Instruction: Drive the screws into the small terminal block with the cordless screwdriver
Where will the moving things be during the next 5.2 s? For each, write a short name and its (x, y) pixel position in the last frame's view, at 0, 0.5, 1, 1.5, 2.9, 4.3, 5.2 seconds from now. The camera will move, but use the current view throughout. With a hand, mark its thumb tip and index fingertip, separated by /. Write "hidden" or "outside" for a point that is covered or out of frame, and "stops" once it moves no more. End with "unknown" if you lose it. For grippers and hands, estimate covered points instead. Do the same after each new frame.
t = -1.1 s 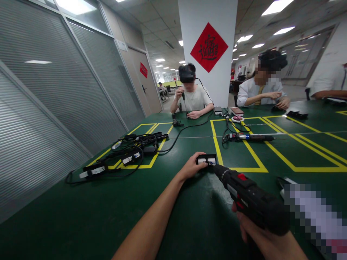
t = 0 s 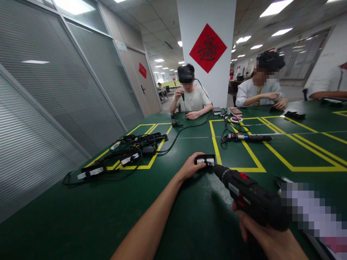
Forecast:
right hand: (237, 209)/(234, 205) (241, 204)/(237, 206) (237, 206)/(235, 204) (239, 206)/(235, 202) (237, 210)/(236, 211) (233, 209)/(229, 199) (238, 204)/(233, 189)

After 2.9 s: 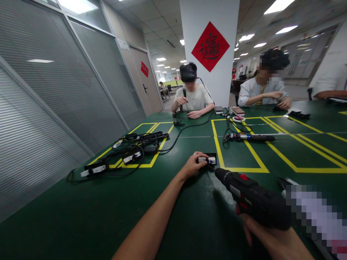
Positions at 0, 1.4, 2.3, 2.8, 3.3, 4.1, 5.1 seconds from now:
right hand: (240, 211)/(239, 212) (237, 209)/(232, 199) (242, 204)/(236, 190) (240, 207)/(232, 194) (242, 205)/(235, 194) (240, 210)/(233, 197) (242, 209)/(236, 190)

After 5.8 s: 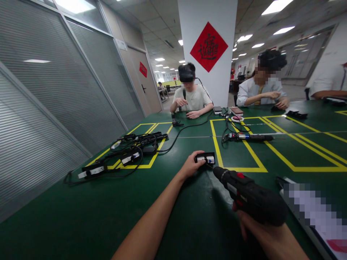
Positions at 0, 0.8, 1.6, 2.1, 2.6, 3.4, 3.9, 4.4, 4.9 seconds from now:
right hand: (238, 210)/(234, 205) (237, 209)/(235, 205) (239, 211)/(230, 196) (238, 207)/(235, 202) (240, 213)/(233, 205) (239, 211)/(235, 188) (242, 208)/(237, 184) (241, 210)/(235, 200) (238, 208)/(236, 196)

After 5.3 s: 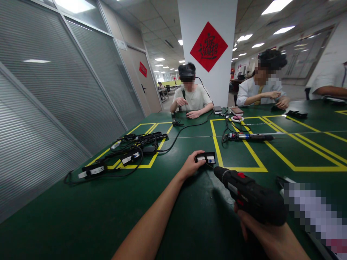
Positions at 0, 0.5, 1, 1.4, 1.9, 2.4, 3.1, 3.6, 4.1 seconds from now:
right hand: (238, 207)/(235, 194) (237, 208)/(235, 194) (239, 206)/(239, 204) (238, 208)/(237, 197) (240, 209)/(237, 205) (241, 207)/(239, 193) (237, 209)/(238, 208) (237, 207)/(238, 205) (240, 207)/(237, 198)

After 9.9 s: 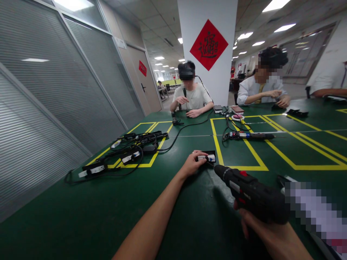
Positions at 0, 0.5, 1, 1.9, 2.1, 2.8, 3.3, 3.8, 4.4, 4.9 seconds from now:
black and red cordless screwdriver: (253, 194) (253, 194) (253, 194) (253, 190) (249, 189) (222, 198) (222, 201) (223, 207) stops
left hand: (206, 160)/(208, 156) (206, 160)/(208, 156) (206, 160)/(208, 156) (209, 167)/(208, 156) (210, 167)/(209, 155) (207, 165)/(210, 156) (197, 154)/(195, 147) (191, 154)/(188, 148) (192, 154)/(191, 148) (178, 161)/(177, 157)
right hand: (239, 207)/(237, 199) (240, 208)/(238, 201) (241, 208)/(238, 204) (244, 204)/(241, 193) (244, 207)/(241, 194) (233, 219)/(229, 186) (219, 174)/(224, 163) (225, 165)/(225, 157) (215, 164)/(216, 159) (216, 167)/(216, 163)

